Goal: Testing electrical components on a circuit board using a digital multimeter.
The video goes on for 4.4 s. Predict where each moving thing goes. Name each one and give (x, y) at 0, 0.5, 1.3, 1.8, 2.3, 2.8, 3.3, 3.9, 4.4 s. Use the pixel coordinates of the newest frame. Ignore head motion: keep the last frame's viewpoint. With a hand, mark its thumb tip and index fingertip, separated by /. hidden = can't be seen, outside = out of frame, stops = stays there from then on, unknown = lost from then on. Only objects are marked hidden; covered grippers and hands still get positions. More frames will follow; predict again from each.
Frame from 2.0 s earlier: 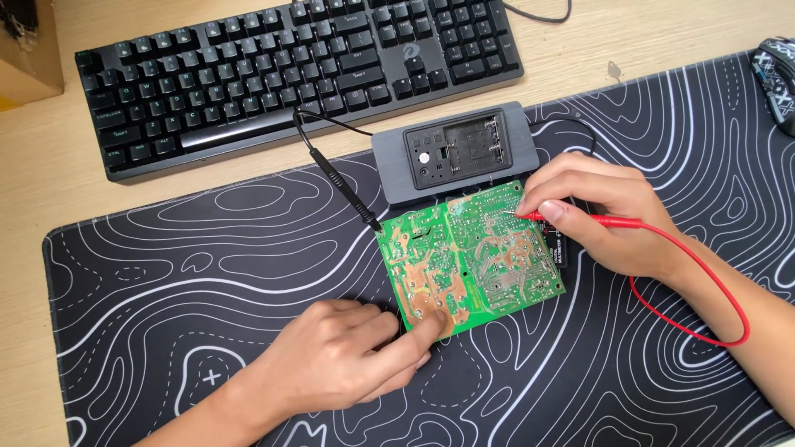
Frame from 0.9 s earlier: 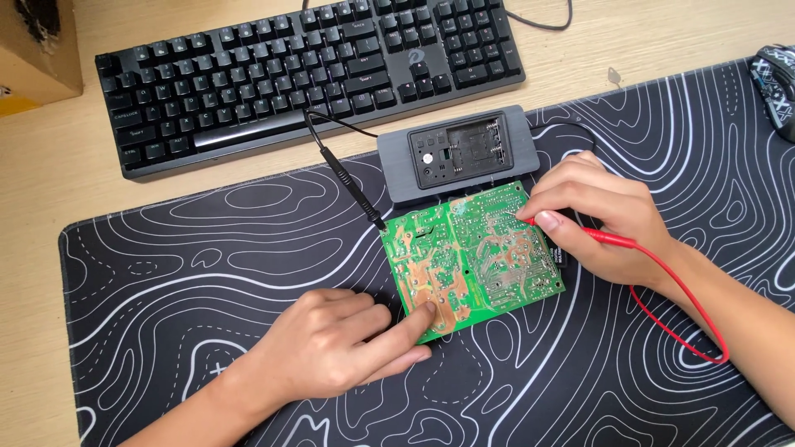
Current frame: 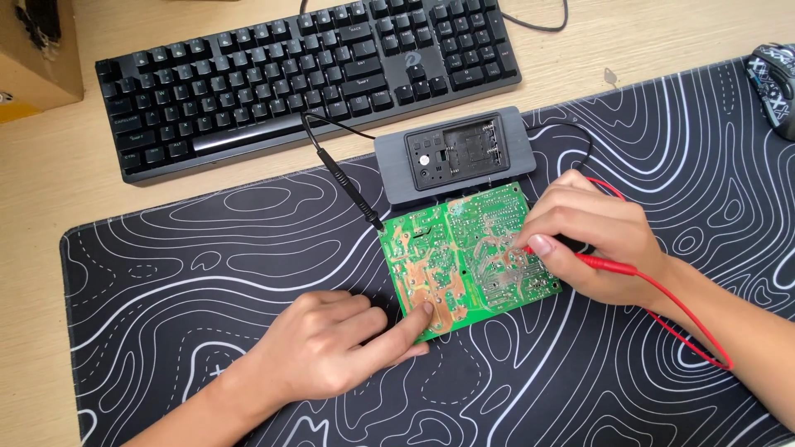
red multimeter test probe: (580, 258) (576, 270) (577, 268) (577, 271) (575, 265) (543, 262) (551, 242) (548, 231) (546, 228)
left hand: (427, 339)/(424, 307) (391, 312)/(424, 304) (396, 313)/(424, 304) (405, 323)/(419, 303) (415, 337)/(428, 301) (408, 324)/(426, 300) stops
right hand: (533, 238)/(516, 247) (527, 250)/(514, 260) (530, 257)/(516, 273) (529, 264)/(517, 284) (525, 267)/(517, 272) (506, 285)/(505, 264) (515, 252)/(518, 245) (515, 237)/(515, 229) (513, 238)/(513, 229)

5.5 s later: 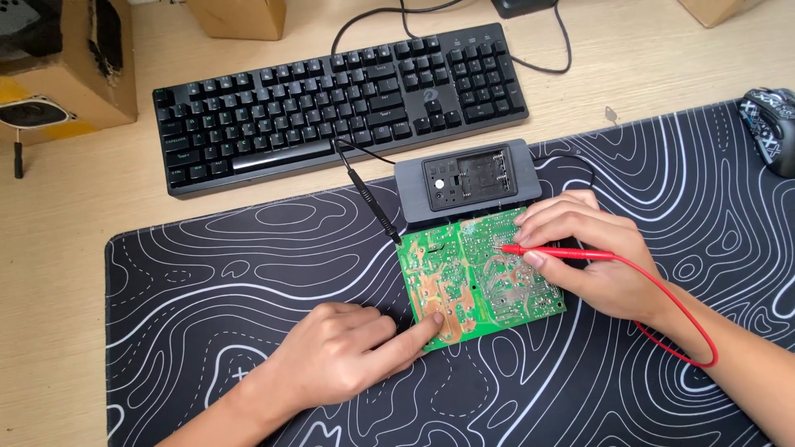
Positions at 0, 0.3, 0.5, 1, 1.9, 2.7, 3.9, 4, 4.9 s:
red multimeter test probe: (556, 252) (559, 251) (560, 251) (561, 251) (562, 250) (563, 249) (577, 252) (577, 252) (564, 244)
left hand: (419, 338)/(432, 315) (420, 341)/(432, 316) (423, 342)/(434, 317) (425, 353)/(433, 311) (429, 348)/(447, 312) (428, 346)/(446, 312) stops
right hand: (524, 257)/(527, 252) (525, 256)/(527, 251) (526, 256)/(529, 251) (527, 254)/(529, 252) (529, 253)/(530, 251) (532, 252)/(533, 250) (539, 251)/(540, 251) (541, 250)/(544, 252) (532, 244)/(532, 242)

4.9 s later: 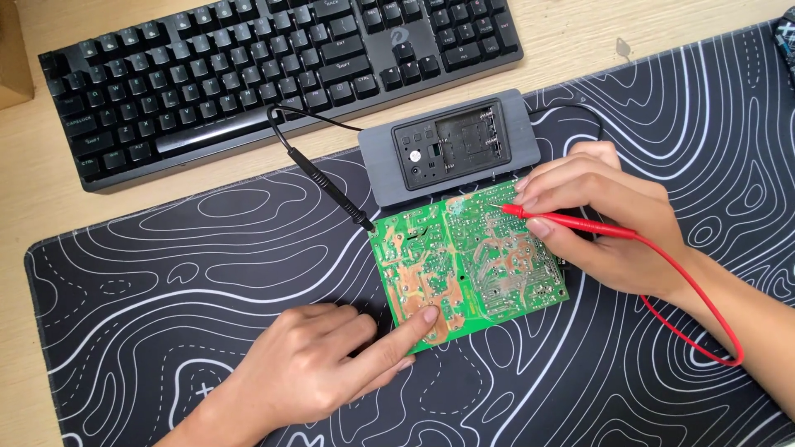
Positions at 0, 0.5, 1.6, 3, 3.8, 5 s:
red multimeter test probe: (569, 221) (571, 215) (577, 214) (588, 209) (595, 204) (573, 258)
right hand: (530, 222)/(531, 220) (532, 215)/(533, 215) (536, 220)/(541, 217) (543, 210)/(553, 214) (550, 201)/(556, 209) (532, 264)/(532, 259)

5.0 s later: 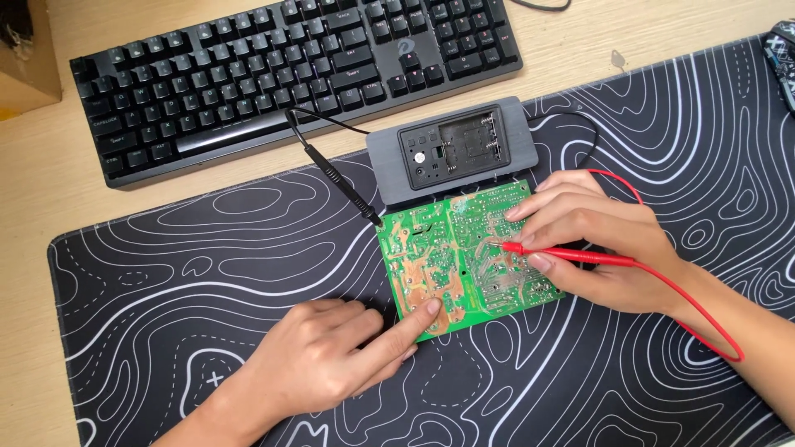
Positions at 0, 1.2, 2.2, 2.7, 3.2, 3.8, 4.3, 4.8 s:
red multimeter test probe: (568, 255) (569, 252) (571, 246) (574, 242) (578, 241) (577, 231) stops
left hand: (408, 341)/(431, 305) (406, 338)/(428, 302) (405, 340)/(429, 301) (403, 339)/(428, 302) (394, 253)/(389, 285) (397, 263)/(411, 266) (404, 266)/(383, 292) (405, 267)/(383, 293)
right hand: (529, 260)/(530, 255) (532, 239)/(532, 249) (538, 231)/(538, 245) (532, 237)/(537, 241) (541, 235)/(537, 236) (540, 226)/(536, 218) (542, 232)/(540, 224) (544, 229)/(543, 225)

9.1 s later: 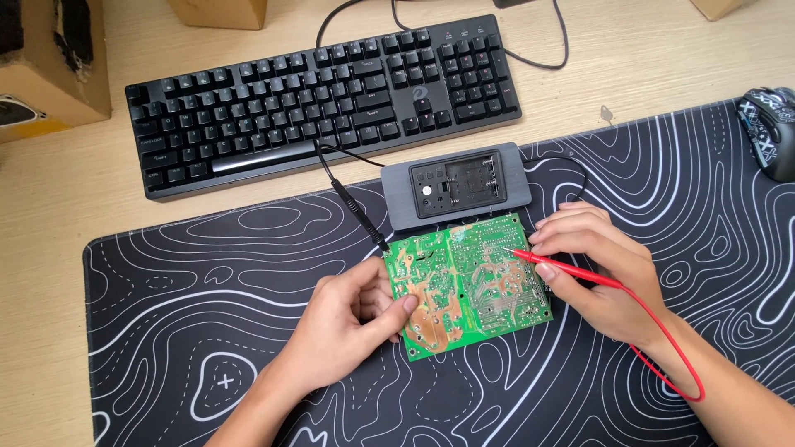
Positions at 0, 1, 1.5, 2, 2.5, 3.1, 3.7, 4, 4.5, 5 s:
red multimeter test probe: (566, 268) (576, 281) (539, 314) (546, 308) (547, 299) (555, 288) (557, 285) (563, 278) (563, 276) (551, 271)
right hand: (537, 264)/(535, 258) (543, 275)/(543, 271) (513, 321)/(508, 308) (516, 314)/(511, 304) (518, 302)/(517, 294) (524, 291)/(524, 281) (528, 287)/(529, 280) (534, 276)/(533, 273) (532, 274)/(533, 272) (535, 272)/(527, 258)

